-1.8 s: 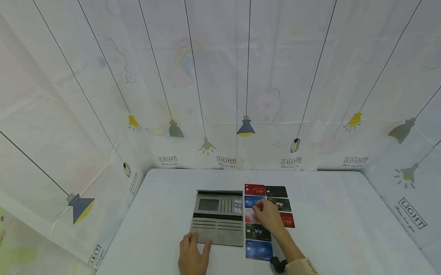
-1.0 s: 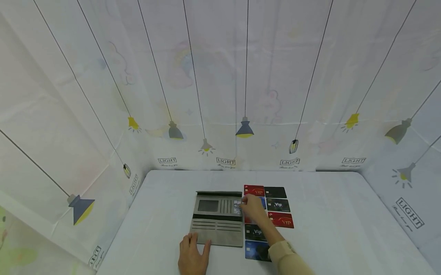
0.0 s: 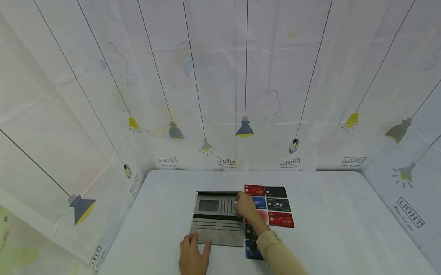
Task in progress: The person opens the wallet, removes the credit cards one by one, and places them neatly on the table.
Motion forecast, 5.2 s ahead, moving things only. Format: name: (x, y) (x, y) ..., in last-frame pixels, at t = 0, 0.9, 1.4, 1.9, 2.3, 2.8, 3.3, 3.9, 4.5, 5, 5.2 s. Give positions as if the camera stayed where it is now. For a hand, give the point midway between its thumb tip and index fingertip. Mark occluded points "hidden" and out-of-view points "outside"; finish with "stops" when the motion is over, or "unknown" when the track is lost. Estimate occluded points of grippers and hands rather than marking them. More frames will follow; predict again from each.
white VIP card: (236, 207) (236, 206) (237, 206) (239, 205) (240, 206) (243, 206) (246, 204) (258, 204) (275, 216) (285, 232) (286, 235)
right hand: (241, 202) (242, 199) (245, 202) (248, 202) (251, 202) (256, 203) (259, 199) (273, 202) (291, 216) (301, 230) (302, 234)

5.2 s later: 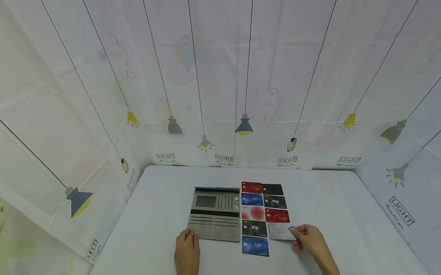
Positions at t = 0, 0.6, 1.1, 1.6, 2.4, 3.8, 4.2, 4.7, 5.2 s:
right hand: (297, 230) (295, 234) (295, 234) (295, 233) (269, 203) (244, 197) (242, 200) stops

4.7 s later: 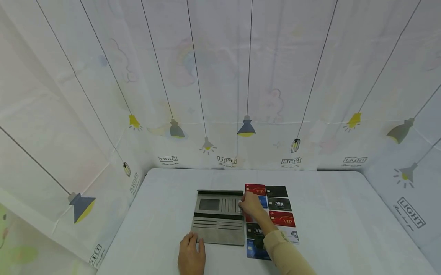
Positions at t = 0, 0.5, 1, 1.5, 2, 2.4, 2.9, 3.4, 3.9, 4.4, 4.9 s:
white VIP card: (240, 205) (241, 206) (241, 206) (244, 205) (244, 205) (245, 204) (249, 204) (256, 204) (268, 214) (280, 230) (289, 247)
right hand: (245, 202) (245, 204) (246, 203) (252, 203) (253, 202) (255, 203) (260, 200) (271, 200) (282, 209) (295, 224) (305, 240)

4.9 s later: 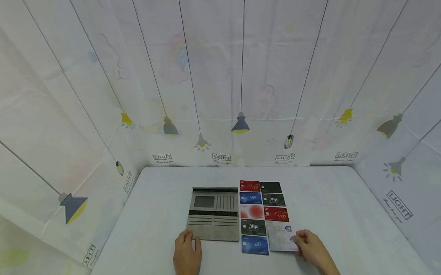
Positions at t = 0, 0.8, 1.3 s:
right hand: (298, 234) (298, 244) (300, 244)

